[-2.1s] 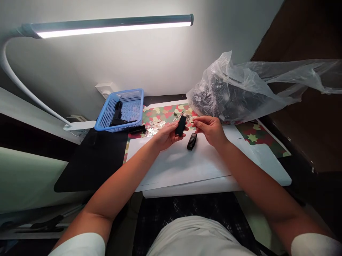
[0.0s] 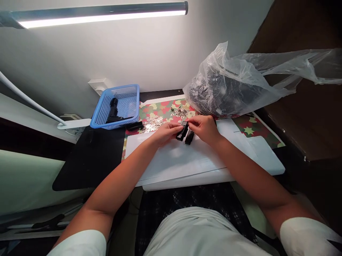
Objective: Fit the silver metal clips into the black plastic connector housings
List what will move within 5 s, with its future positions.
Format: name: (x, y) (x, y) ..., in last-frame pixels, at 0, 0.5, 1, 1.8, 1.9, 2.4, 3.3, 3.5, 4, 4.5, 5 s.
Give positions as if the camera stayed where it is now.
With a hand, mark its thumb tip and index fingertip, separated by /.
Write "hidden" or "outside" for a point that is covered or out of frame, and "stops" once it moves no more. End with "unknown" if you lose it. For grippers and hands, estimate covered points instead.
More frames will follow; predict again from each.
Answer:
black plastic connector housing: (183, 132) (186, 134) (191, 135) (172, 119) (173, 120) (175, 119) (178, 121) stops
left hand: (185, 127)/(187, 131) (187, 128)/(185, 134) (185, 127)/(183, 131) (170, 111)/(170, 112) (172, 112)/(173, 113) (174, 117)/(175, 110) (179, 123)/(178, 112) (179, 123)/(178, 111) (180, 124)/(178, 113) (179, 123)/(176, 112) (180, 125)/(177, 115)
right hand: (189, 123)/(184, 124) (188, 124)/(184, 125) (184, 127)/(183, 131) (196, 119)/(193, 118) (195, 120)/(193, 122) (184, 124)/(188, 123) (186, 127)/(189, 127) (186, 127)/(189, 127) (185, 128)/(188, 128) (186, 126)/(187, 125) (186, 124)/(185, 122)

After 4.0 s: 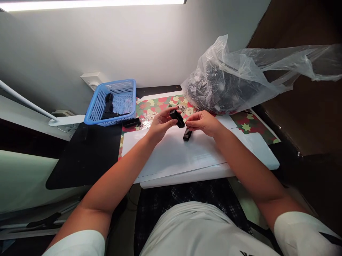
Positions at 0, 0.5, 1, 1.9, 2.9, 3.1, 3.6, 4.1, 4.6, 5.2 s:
black plastic connector housing: (177, 118) (178, 118) (178, 116) (185, 124) (186, 119) (186, 120) (202, 117) hidden hidden hidden
black plastic connector housing: (131, 122) (131, 122) (131, 122) (131, 122) (131, 122) (131, 122) (132, 122) (132, 121) (141, 118) (168, 118)
left hand: (178, 120)/(177, 109) (177, 119)/(174, 108) (178, 122)/(175, 111) (187, 132)/(186, 123) (183, 121)/(180, 120) (183, 121)/(181, 120) (149, 121)/(156, 118) (128, 126)/(135, 118) (143, 121)/(145, 117) (166, 113)/(172, 116)
right hand: (184, 124)/(186, 124) (184, 123)/(185, 122) (184, 120)/(184, 118) (183, 125)/(180, 119) (182, 122)/(178, 112) (181, 121)/(177, 117) (200, 119)/(197, 119) (192, 116)/(187, 117) (182, 113)/(179, 116) (179, 117)/(179, 114)

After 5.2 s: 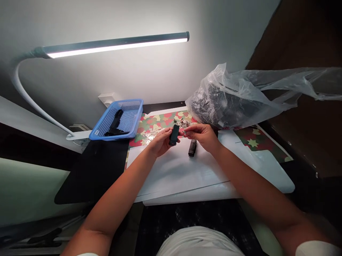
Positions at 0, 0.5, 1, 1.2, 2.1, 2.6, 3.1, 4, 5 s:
black plastic connector housing: (174, 134) (178, 136) (178, 137) (180, 137) (181, 139) (184, 140) (183, 140) (187, 150) (186, 148)
left hand: (172, 130)/(178, 132) (183, 139)/(182, 132) (183, 140)/(183, 131) (184, 142)/(184, 131) (183, 143)/(187, 134) (185, 144)/(190, 135) (185, 143)/(189, 134) (184, 140)/(181, 142) (184, 139)/(182, 139)
right hand: (185, 134)/(185, 130) (188, 131)/(187, 127) (187, 133)/(184, 132) (187, 134)/(185, 133) (189, 135)/(181, 133) (190, 137)/(185, 139) (190, 136)/(182, 135) (185, 140)/(182, 142) (187, 137)/(183, 138)

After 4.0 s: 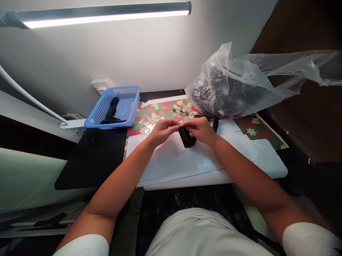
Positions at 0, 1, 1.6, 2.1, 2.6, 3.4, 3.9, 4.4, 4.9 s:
black plastic connector housing: (185, 137) (185, 135) (184, 130) (184, 130) (183, 131) (173, 131) (172, 130) (177, 131) (173, 129)
left hand: (182, 127)/(180, 129) (183, 126)/(180, 127) (187, 133)/(184, 121) (187, 132)/(182, 124) (179, 118)/(185, 126) (178, 118)/(175, 128) (177, 119)/(176, 129) (182, 123)/(180, 130) (178, 119)/(177, 127)
right hand: (184, 127)/(180, 130) (185, 125)/(181, 126) (188, 121)/(182, 122) (188, 121)/(181, 121) (187, 122)/(181, 124) (185, 123)/(181, 124) (183, 123)/(182, 124) (186, 124)/(186, 128) (188, 124)/(189, 129)

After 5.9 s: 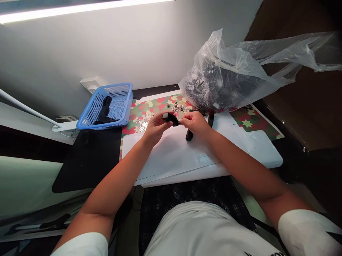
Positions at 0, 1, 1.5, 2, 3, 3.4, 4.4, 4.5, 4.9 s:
black plastic connector housing: (170, 119) (169, 121) (177, 126) (178, 126) (178, 122) (178, 122) (180, 118) stops
left hand: (173, 122)/(172, 113) (176, 129)/(169, 118) (176, 121)/(177, 119) (179, 127)/(179, 125) (176, 124)/(172, 120) (174, 123)/(173, 119) (153, 113)/(155, 115) (153, 114)/(155, 116) (156, 122)/(156, 124)
right hand: (181, 121)/(185, 126) (176, 119)/(172, 121) (178, 118)/(174, 115) (179, 124)/(174, 118) (174, 126)/(169, 117) (175, 128)/(169, 115) (176, 121)/(173, 111) stops

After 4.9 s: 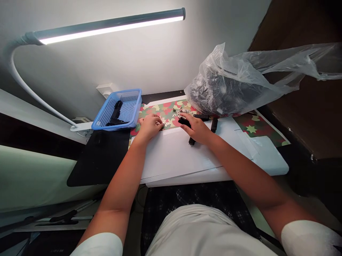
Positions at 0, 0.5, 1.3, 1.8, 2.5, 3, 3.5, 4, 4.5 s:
black plastic connector housing: (184, 122) (185, 121) (182, 122) (183, 119) (174, 120) (171, 121) (171, 121) (169, 119) (177, 119)
silver metal clip: hidden (163, 120) (177, 124) (180, 123) (189, 115) (180, 123) (178, 126) hidden hidden
left hand: (163, 125)/(163, 126) (164, 121)/(164, 120) (178, 123)/(179, 124) (181, 124)/(181, 122) (172, 120)/(170, 114) (168, 115)/(171, 114) (170, 114)/(172, 115) (165, 112)/(167, 113) (173, 118)/(171, 117)
right hand: (181, 125)/(178, 115) (182, 125)/(178, 115) (176, 130)/(179, 128) (181, 123)/(181, 124) (189, 118)/(187, 113) (183, 124)/(179, 123) (179, 127)/(177, 128) (178, 128)/(177, 126) (180, 123)/(180, 118)

